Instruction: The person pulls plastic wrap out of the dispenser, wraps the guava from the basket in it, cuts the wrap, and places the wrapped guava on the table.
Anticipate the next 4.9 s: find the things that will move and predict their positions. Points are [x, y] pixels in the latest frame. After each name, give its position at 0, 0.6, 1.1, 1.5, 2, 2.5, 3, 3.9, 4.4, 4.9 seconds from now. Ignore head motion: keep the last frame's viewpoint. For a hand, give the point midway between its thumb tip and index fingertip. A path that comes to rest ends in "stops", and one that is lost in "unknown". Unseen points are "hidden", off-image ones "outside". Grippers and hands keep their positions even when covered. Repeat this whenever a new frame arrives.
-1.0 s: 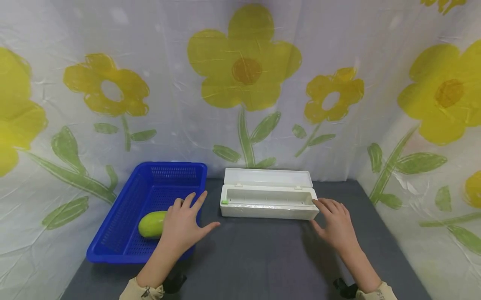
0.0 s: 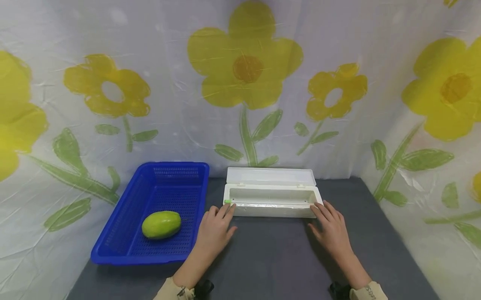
left hand: [231, 215] [233, 212] [233, 207] [234, 208] [234, 206] [237, 206] [236, 207] [233, 208] [233, 203] [231, 201]
right hand: [306, 215] [306, 216] [305, 215] [304, 212] [305, 210] [306, 210] [308, 208] [312, 209] [313, 207] [313, 204]

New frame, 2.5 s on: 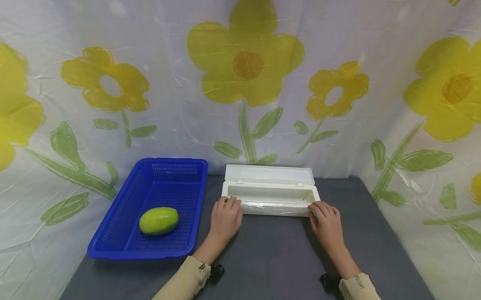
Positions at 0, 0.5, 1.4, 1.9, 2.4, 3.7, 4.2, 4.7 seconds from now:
clear plastic wrap: [273, 205] [273, 204] [272, 204] [273, 202] [274, 201] [274, 194] [274, 191] [274, 186]
left hand: [235, 203] [234, 204] [231, 205] [231, 200] [229, 198] [231, 188] [231, 180] [232, 174]
right hand: [304, 209] [306, 207] [310, 208] [311, 206] [311, 203] [314, 194] [314, 187] [315, 182]

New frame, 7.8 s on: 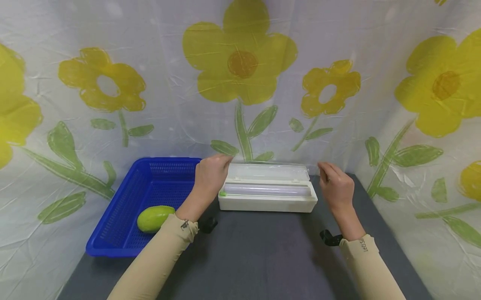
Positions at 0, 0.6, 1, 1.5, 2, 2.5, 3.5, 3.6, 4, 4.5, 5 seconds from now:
clear plastic wrap: [272, 176] [272, 175] [273, 174] [273, 172] [273, 170] [274, 169] [275, 166] [275, 166] [274, 163] stops
left hand: [229, 159] [229, 157] [229, 156] [229, 153] [229, 150] [228, 147] [228, 140] [228, 140] [228, 137] [228, 134] [228, 131]
right hand: [316, 165] [317, 161] [318, 160] [320, 156] [321, 154] [324, 151] [327, 144] [327, 143] [328, 141] [330, 137] [332, 134]

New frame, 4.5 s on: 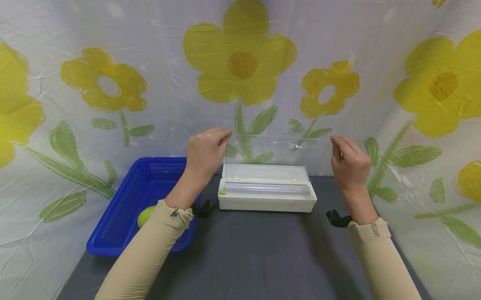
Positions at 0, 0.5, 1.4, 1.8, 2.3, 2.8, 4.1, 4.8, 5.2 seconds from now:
clear plastic wrap: [274, 162] [275, 160] [277, 160] [278, 168] [279, 191] [276, 224] [270, 251] stops
left hand: [228, 134] [228, 131] [227, 127] [226, 142] [218, 184] [216, 232] [217, 291] [217, 295] [214, 290]
right hand: [328, 137] [331, 134] [337, 131] [344, 146] [355, 187] [351, 243] [320, 297] outside [312, 298]

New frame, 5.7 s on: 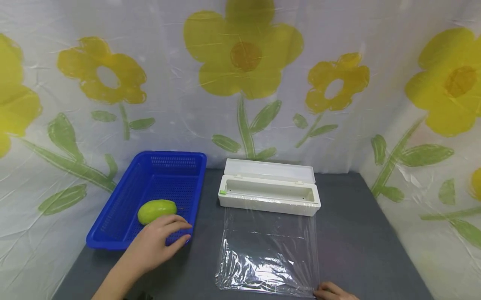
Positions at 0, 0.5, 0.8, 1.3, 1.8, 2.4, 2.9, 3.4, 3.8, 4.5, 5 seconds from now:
green guava: [157, 212] [157, 212] [157, 212] [158, 212] [159, 212] [159, 211] [160, 210] [161, 200] [167, 190] [175, 190] [184, 190]
left hand: [187, 233] [167, 202] [161, 200] [157, 207] [157, 210] [158, 212] [158, 212] [159, 200] [165, 190] [172, 190] [181, 190]

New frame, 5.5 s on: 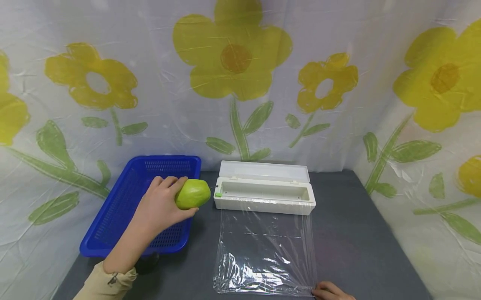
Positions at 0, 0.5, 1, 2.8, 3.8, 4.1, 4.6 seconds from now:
green guava: [190, 194] [200, 195] [205, 197] hidden [239, 216] [243, 218] [247, 220]
left hand: [187, 195] [197, 195] [202, 197] unknown

